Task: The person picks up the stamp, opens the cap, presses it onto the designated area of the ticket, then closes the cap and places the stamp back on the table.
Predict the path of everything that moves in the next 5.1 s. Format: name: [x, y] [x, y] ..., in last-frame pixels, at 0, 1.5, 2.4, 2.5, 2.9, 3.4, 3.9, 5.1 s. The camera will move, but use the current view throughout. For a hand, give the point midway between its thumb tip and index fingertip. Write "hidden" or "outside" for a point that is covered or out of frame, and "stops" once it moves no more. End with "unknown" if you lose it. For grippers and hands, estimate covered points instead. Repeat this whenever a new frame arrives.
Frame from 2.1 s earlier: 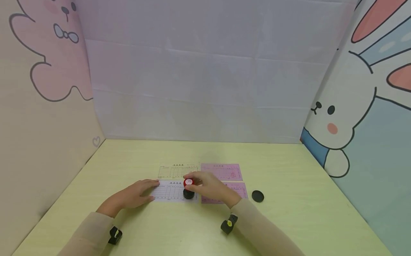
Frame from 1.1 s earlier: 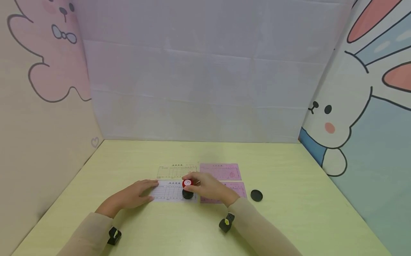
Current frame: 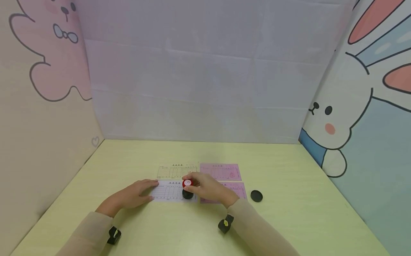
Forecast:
stamp with red handle and black base: [187, 188] [188, 188] [188, 188] [189, 188] [193, 184] [202, 180] [211, 176] [227, 177]
right hand: [182, 186] [182, 185] [183, 183] [184, 183] [189, 179] [198, 174] [207, 171] [224, 171]

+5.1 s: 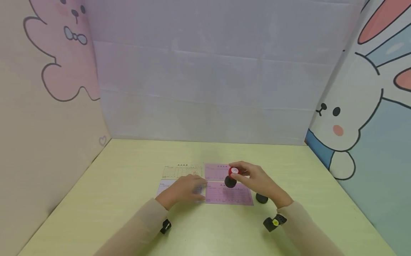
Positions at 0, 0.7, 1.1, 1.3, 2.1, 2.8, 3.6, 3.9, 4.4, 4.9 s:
stamp with red handle and black base: [232, 177] [240, 179] [242, 182] [242, 184] [243, 190] stops
right hand: [229, 172] [238, 173] [239, 177] [239, 179] [239, 184] stops

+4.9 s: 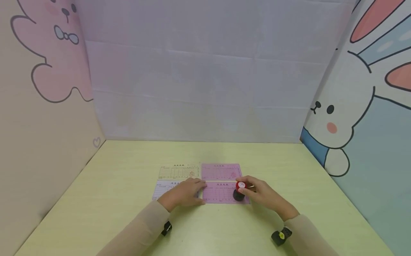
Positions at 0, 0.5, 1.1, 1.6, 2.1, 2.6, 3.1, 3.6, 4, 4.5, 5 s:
stamp with red handle and black base: [240, 191] [240, 191] [240, 191] [240, 191] [240, 190] [240, 190] [243, 185] [243, 179] [249, 174] [257, 173] [270, 176]

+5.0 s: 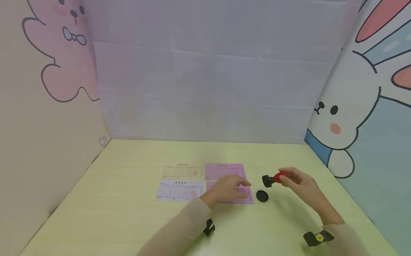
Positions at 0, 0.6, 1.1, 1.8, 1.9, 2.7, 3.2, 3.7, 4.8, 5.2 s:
stamp with red handle and black base: [274, 179] [281, 179] [283, 179] [281, 181] [281, 181] [275, 182] [273, 183] [269, 183] stops
round black stamp cap: [262, 196] [262, 196] [262, 196] [262, 191] [262, 190] [257, 184] stops
left hand: [247, 190] [264, 196] [263, 198] [262, 194] [262, 192] [258, 185] stops
right hand: [278, 174] [287, 173] [289, 173] [287, 175] [287, 175] [281, 176] [279, 177] [276, 179] [272, 181] [271, 180]

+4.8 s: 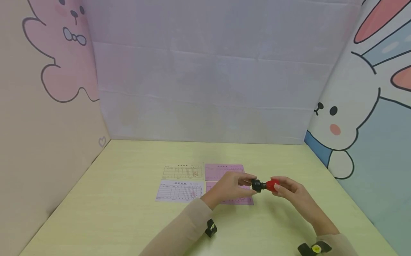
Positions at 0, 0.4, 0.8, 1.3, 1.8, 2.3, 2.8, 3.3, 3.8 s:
left hand: [256, 186] [256, 184] [255, 184] [254, 185] [253, 182] [250, 179] [237, 175] [226, 173] unknown
right hand: [272, 182] [272, 181] [270, 180] [269, 181] [268, 179] [268, 176] [269, 175] [265, 176] unknown

